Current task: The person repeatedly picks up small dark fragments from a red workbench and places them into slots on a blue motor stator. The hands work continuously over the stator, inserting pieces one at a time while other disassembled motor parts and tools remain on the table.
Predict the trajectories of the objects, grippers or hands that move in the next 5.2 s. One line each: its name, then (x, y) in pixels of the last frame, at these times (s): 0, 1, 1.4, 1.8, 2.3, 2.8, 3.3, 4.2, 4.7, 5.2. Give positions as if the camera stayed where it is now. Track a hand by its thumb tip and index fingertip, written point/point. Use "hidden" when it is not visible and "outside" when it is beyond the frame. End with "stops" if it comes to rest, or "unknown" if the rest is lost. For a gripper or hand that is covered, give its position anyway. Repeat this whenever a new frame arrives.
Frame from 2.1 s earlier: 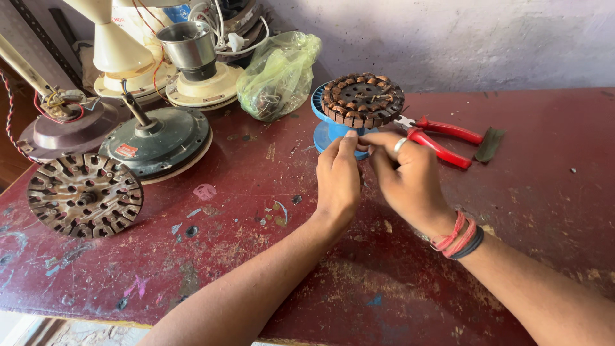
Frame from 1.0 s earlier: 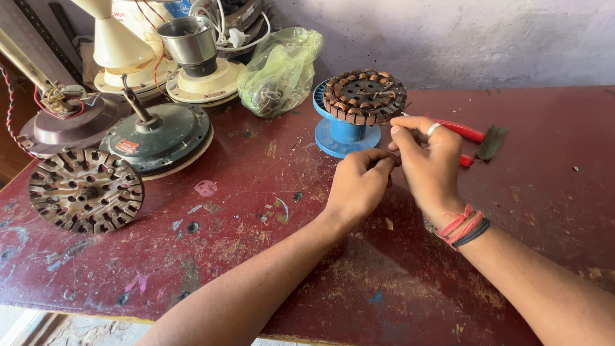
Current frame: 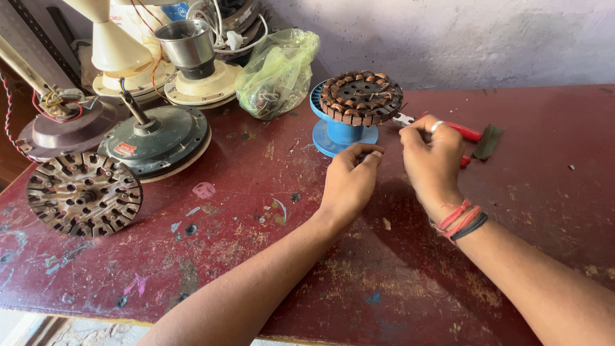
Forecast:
thin copper wire: (381, 154) (384, 153) (377, 153) (364, 149) (383, 157) (379, 152) (362, 142) (375, 148) (380, 143) (385, 155)
left hand: (376, 154)/(381, 150) (384, 162)/(391, 154) (368, 158)/(378, 157) (354, 139)/(364, 142) (385, 162)/(391, 158) (372, 148)/(384, 161) (352, 132)/(362, 128) (368, 142)/(366, 151) (376, 141)/(385, 137) (381, 160)/(383, 156)
right hand: (407, 131)/(401, 136) (387, 135)/(380, 138) (388, 143)/(378, 146) (374, 156)/(361, 147) (385, 137)/(377, 135) (407, 129)/(391, 133) (386, 144)/(373, 147) (383, 150)/(373, 152) (395, 129)/(381, 139) (390, 136)/(387, 135)

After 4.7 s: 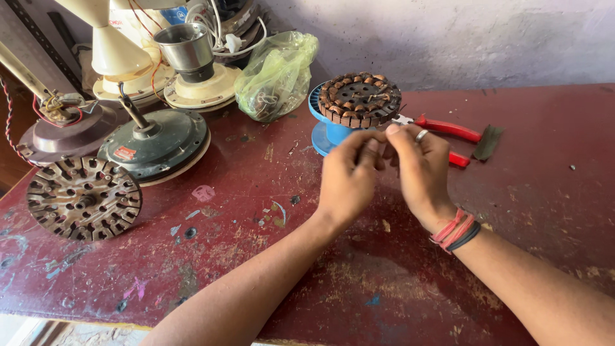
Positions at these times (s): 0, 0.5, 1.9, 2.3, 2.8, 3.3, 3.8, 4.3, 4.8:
thin copper wire: (380, 144) (385, 156) (375, 146) (353, 144) (387, 158) (379, 155) (372, 151) (369, 142) (394, 159)
left hand: (376, 142)/(385, 138) (380, 161)/(383, 157) (371, 144)/(378, 138) (341, 132)/(353, 126) (385, 162)/(386, 157) (374, 156)/(377, 153) (369, 146)/(364, 148) (364, 133)/(370, 133) (392, 164)/(396, 155)
right hand: (394, 131)/(381, 141) (390, 138)/(386, 136) (384, 133)/(375, 142) (371, 145)/(356, 144) (388, 135)/(383, 131) (389, 146)/(381, 143) (395, 153)/(381, 148) (385, 144)/(375, 149) (395, 133)/(391, 128)

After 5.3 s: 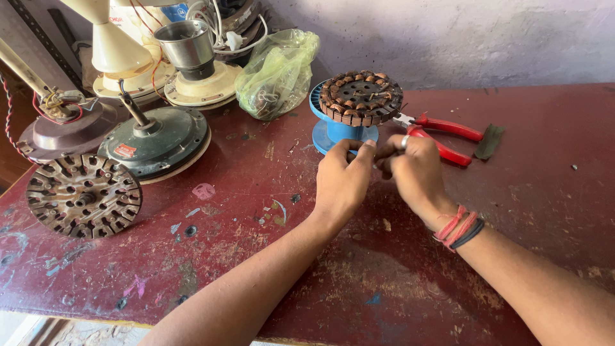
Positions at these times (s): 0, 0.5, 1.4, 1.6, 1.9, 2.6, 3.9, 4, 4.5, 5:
thin copper wire: (374, 148) (363, 138) (380, 149) (379, 149) (368, 152) (377, 147) (386, 210) (383, 216) (392, 243) (347, 252)
left hand: (369, 142)/(365, 151) (355, 132)/(367, 126) (374, 145)/(372, 152) (376, 145)/(375, 148) (365, 138)/(363, 147) (371, 150)/(384, 144) (392, 208)/(387, 221) (382, 215)/(387, 220) (391, 250)/(395, 252) (339, 233)/(341, 242)
right hand: (386, 160)/(376, 164) (388, 136)/(377, 147) (388, 148)/(380, 150) (399, 151)/(386, 148) (373, 169)/(363, 171) (384, 133)/(375, 134) (388, 205)/(382, 199) (388, 210)/(383, 204) (381, 191)/(372, 192) (369, 207)/(364, 208)

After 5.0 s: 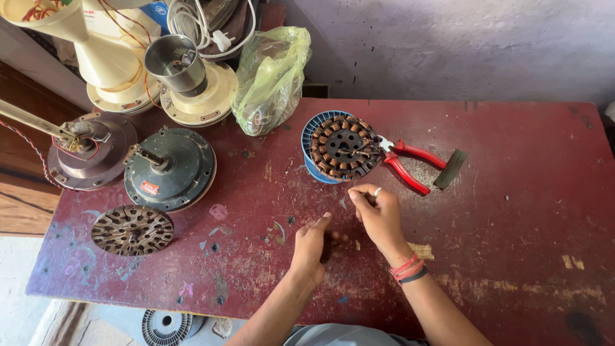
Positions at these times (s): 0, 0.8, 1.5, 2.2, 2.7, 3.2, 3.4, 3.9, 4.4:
thin copper wire: (332, 231) (355, 203) (361, 205) (362, 212) (345, 225) (354, 230) (357, 233) (361, 244) (359, 255)
left hand: (326, 216)/(328, 223) (355, 194)/(360, 198) (361, 210)/(368, 207) (360, 217)/(366, 215) (347, 226)/(359, 225) (355, 232)/(367, 231) (355, 238)/(369, 236) (360, 249)/(373, 253) (359, 263)/(371, 267)
right hand: (352, 194)/(349, 193) (360, 210)/(353, 205) (365, 187)/(363, 184) (373, 181)/(369, 184) (340, 202)/(338, 201) (348, 198)/(346, 201) (359, 191)/(357, 191) (356, 202)/(350, 201) (341, 194)/(334, 192)

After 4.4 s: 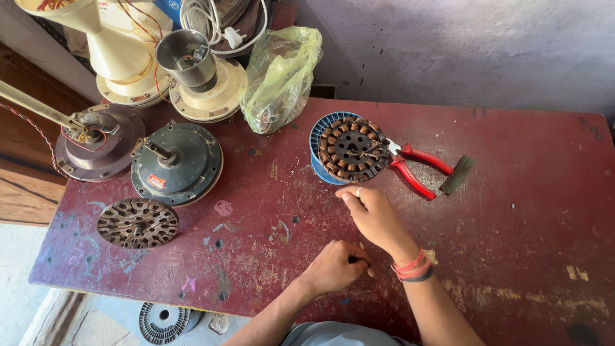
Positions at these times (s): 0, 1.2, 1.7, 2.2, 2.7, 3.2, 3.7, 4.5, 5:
thin copper wire: (361, 258) (346, 225) (339, 215) (345, 195) (365, 208) (361, 212) (371, 229) (356, 239) (346, 237)
left hand: (361, 265)/(373, 270) (347, 225)/(345, 236) (332, 214)/(347, 204) (339, 185)/(355, 185) (367, 212)/(370, 216) (361, 214)/(361, 230) (369, 234)/(350, 254) (358, 240)/(347, 258) (354, 239)/(354, 248)
right hand: (346, 195)/(339, 193) (370, 194)/(365, 195) (345, 225)/(339, 223) (369, 206)/(363, 214) (364, 192)/(355, 192) (367, 189)/(362, 187) (388, 187)/(384, 195) (346, 214)/(345, 215) (335, 213)/(328, 208)

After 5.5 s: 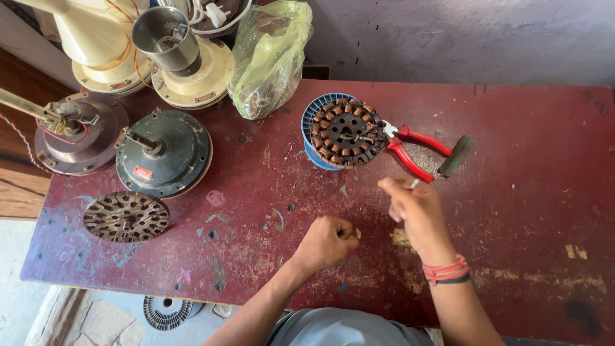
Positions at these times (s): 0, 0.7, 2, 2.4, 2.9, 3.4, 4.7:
thin copper wire: (351, 235) (335, 199) (364, 209) (361, 191) (343, 188) (354, 180) (352, 180)
left hand: (354, 240)/(333, 243) (334, 186)/(345, 180) (361, 216)/(373, 215) (356, 193)/(358, 191) (343, 172)/(350, 178) (347, 170)/(357, 177) (348, 171)/(357, 166)
right hand: (387, 184)/(384, 188) (344, 219)/(342, 208) (364, 181)/(360, 183) (368, 180)/(363, 180) (351, 203)/(345, 201) (375, 174)/(360, 187) (376, 180)/(369, 191)

